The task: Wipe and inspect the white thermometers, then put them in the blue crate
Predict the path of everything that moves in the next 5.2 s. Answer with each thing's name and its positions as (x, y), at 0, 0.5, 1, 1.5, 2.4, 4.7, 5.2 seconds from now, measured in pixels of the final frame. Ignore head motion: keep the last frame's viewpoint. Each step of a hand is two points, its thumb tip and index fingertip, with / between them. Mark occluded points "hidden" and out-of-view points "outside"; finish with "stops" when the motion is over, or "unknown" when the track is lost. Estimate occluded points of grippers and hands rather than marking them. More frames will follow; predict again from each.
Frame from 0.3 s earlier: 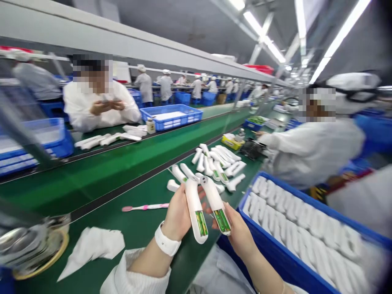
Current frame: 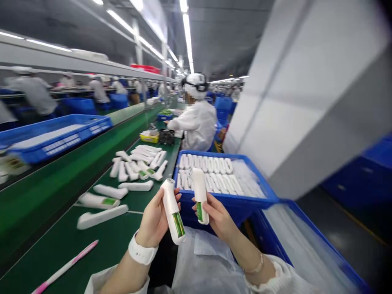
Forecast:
white thermometer: (173, 211) (213, 216) (231, 223) (240, 228) (222, 219) (230, 165) (230, 165)
white thermometer: (200, 196) (357, 196) (300, 171) (290, 171) (273, 171) (253, 154) (241, 153)
left hand: (164, 189)/(172, 186) (250, 191)/(255, 197) (255, 182)/(263, 188) (258, 181)/(264, 185) (238, 175)/(251, 177) (233, 201)/(241, 193) (230, 168)/(229, 164)
right hand: (200, 200)/(193, 194) (273, 219)/(265, 211) (273, 203)/(265, 196) (276, 203)/(269, 195) (260, 208)/(259, 194) (241, 167)/(239, 167) (235, 162)/(235, 163)

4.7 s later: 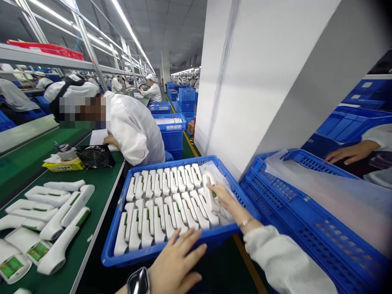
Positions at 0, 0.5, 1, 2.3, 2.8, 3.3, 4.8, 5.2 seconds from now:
white thermometer: (211, 191) (204, 164) (203, 163) (202, 164) hidden hidden hidden hidden
left hand: (196, 271)/(208, 247) (198, 180)/(197, 173) (201, 180)/(199, 172) (172, 214)/(170, 191) unknown
right hand: (206, 185)/(205, 184) (204, 168)/(205, 168) (203, 173)/(204, 169) unknown

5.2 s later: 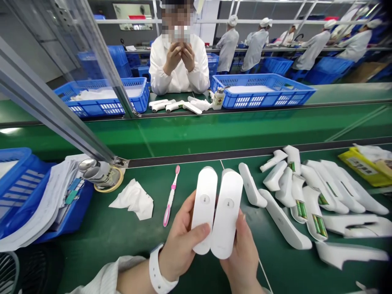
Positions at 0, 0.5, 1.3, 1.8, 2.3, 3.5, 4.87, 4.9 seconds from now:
white thermometer: (204, 210) (140, 215) (59, 231) (58, 231) (71, 225) (105, 217) stops
white thermometer: (226, 214) (168, 202) (136, 202) (138, 202) (139, 201) (152, 208) (155, 203) (156, 202)
white wiping cloth: (134, 198) (134, 198) (97, 158) (99, 158) (96, 160) (156, 197) (193, 209) (194, 207)
left hand: (209, 220)/(203, 191) (164, 217)/(160, 201) (111, 229)/(113, 215) (109, 230)/(112, 213) (116, 225)/(118, 208) (137, 226)/(135, 213) (142, 220)/(145, 203) (144, 220)/(146, 202)
right hand: (237, 212)/(219, 195) (181, 205)/(173, 195) (84, 161)/(83, 163) (86, 161)/(84, 165) (84, 159)/(78, 162) (140, 201)/(138, 202) (180, 200)/(186, 201) (181, 199)/(187, 201)

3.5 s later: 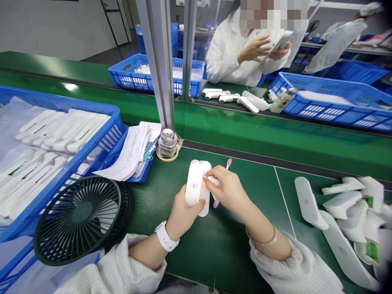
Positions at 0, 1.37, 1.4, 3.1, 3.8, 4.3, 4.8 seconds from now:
white thermometer: (194, 183) (202, 183) (204, 182) (251, 201) (249, 203) (249, 204) (249, 207)
white thermometer: (205, 189) (219, 187) (221, 187) (270, 214) (271, 217) (271, 216) (269, 212)
white wiping cloth: (212, 181) (251, 205) (251, 204) hidden hidden hidden hidden
left hand: (204, 200)/(199, 189) (221, 197)/(215, 183) (223, 198)/(217, 183) (274, 232)/(260, 202) (276, 234)/(267, 206) (274, 232)/(266, 204) (271, 235)/(269, 210)
right hand: (208, 180)/(205, 180) (251, 192)/(250, 196) (253, 192)/(251, 195) (279, 198)/(250, 193) (282, 203)/(257, 196) (282, 204)/(259, 196) (275, 197)/(247, 194)

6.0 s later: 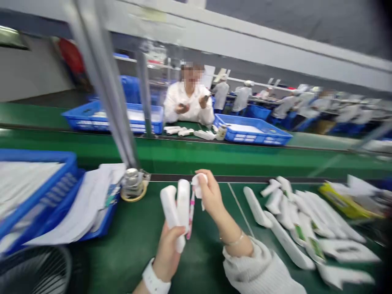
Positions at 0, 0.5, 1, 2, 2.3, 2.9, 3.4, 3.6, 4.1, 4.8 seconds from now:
white wiping cloth: (198, 185) (134, 172) (149, 184) (164, 183) (163, 186) (165, 190) (163, 190) (162, 190) (162, 184) (161, 184)
metal-capped solvent dispenser bottle: (133, 184) (133, 184) (133, 183) (155, 181) (156, 179) (157, 180) (155, 181) (155, 180) (151, 181) (149, 182)
left hand: (186, 226)/(181, 203) (179, 223)/(179, 205) (179, 223)/(178, 204) (184, 228)/(181, 209) (185, 229)/(185, 212) (186, 227)/(186, 211) (186, 227)/(183, 209) (186, 227)/(184, 210) stops
right hand: (200, 176)/(194, 174) (137, 168)/(128, 170) (136, 183)/(130, 167) (153, 178)/(155, 170) (151, 186)/(155, 166) (155, 191)/(155, 174) (153, 190)/(154, 174) (152, 190)/(153, 174) (151, 177)/(151, 168) (150, 178)/(149, 170)

